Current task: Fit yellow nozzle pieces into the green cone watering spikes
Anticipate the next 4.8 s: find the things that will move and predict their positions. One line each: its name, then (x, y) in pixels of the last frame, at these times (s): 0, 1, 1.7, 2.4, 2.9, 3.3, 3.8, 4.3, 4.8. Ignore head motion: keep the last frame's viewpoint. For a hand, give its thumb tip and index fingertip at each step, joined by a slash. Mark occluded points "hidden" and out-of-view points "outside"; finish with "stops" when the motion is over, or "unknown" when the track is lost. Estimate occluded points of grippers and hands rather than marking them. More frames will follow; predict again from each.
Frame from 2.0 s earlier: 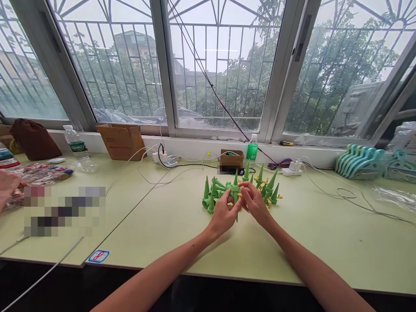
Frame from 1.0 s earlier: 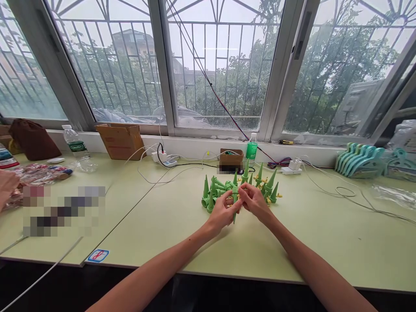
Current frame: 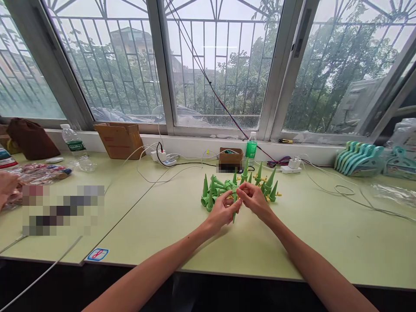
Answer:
left hand: (243, 199)/(239, 190) (240, 195)/(244, 194) (244, 197)/(244, 192) (245, 201)/(233, 182) (239, 202)/(241, 187) (238, 199)/(232, 207) (232, 205)/(231, 209) (233, 203)/(232, 203) (233, 203)/(232, 205)
right hand: (237, 191)/(240, 195) (237, 191)/(240, 192) (236, 189)/(237, 192) (242, 184)/(238, 189) (240, 183)/(242, 193) (241, 185)/(240, 191) (239, 196)/(234, 197) (241, 205)/(234, 203) (240, 206)/(234, 204)

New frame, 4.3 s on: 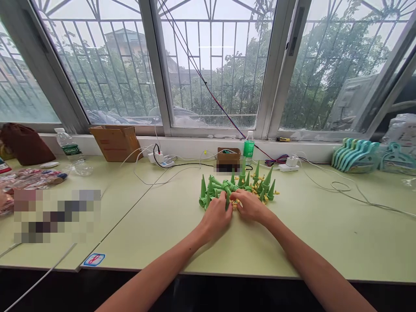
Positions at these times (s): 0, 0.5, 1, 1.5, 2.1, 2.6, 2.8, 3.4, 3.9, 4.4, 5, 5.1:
left hand: (231, 203)/(230, 203) (231, 203)/(230, 205) (231, 203)/(230, 206) (230, 202)/(229, 207) (230, 194)/(225, 200) (230, 193)/(224, 199) (230, 193)/(225, 200) (230, 194)/(226, 200) (232, 196)/(232, 198) (233, 197)/(234, 201) (231, 194)/(232, 198) (231, 194)/(231, 198)
right hand: (239, 204)/(232, 203) (239, 205)/(232, 204) (236, 201)/(233, 203) (237, 192)/(231, 195) (238, 185)/(233, 185) (237, 186)/(232, 185) (237, 186)/(232, 186) (235, 188)/(231, 191) (234, 189)/(234, 195) (233, 188)/(238, 198) (234, 189)/(235, 196) (234, 189)/(234, 195)

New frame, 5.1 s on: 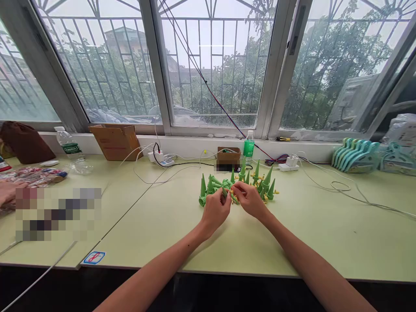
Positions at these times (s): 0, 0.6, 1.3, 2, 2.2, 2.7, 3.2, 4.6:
left hand: (231, 193)/(231, 197) (234, 197)/(233, 201) (233, 197)/(231, 202) (233, 196)/(232, 201) (233, 196)/(232, 201) (236, 199)/(235, 204) (233, 196)/(233, 199) (234, 196)/(233, 199)
right hand: (234, 188)/(234, 194) (233, 187)/(242, 197) (234, 187)/(240, 197) (235, 184)/(239, 195) (234, 186)/(237, 195) (233, 186)/(243, 198) (235, 184)/(241, 196) (237, 182)/(239, 195)

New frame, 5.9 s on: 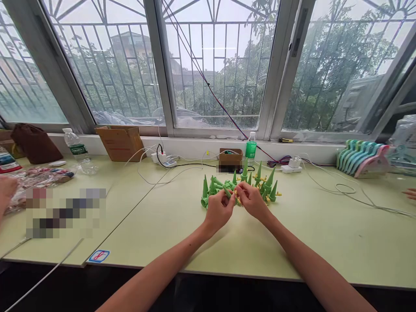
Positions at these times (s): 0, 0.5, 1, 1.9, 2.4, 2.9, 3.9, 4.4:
left hand: (235, 195)/(235, 198) (236, 197)/(236, 197) (236, 196)/(235, 197) (238, 198)/(238, 199) (235, 194)/(235, 197) (236, 196)/(232, 205) (235, 202)/(238, 205) (236, 197)/(231, 206)
right hand: (236, 187)/(239, 196) (236, 188)/(245, 198) (236, 187)/(244, 198) (236, 188)/(247, 199) (235, 188)/(240, 197) (235, 189)/(241, 199) (233, 190)/(242, 202) (238, 184)/(245, 197)

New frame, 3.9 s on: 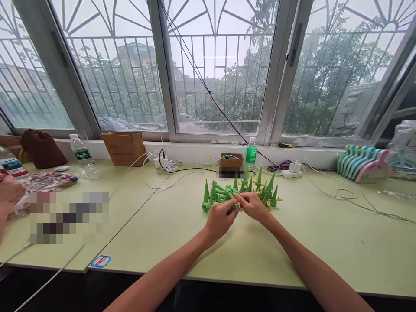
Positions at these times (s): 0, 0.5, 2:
left hand: (237, 207)/(239, 210) (237, 202)/(232, 211) (218, 167)/(219, 168)
right hand: (234, 194)/(244, 207) (239, 188)/(247, 202) (220, 222)/(225, 232)

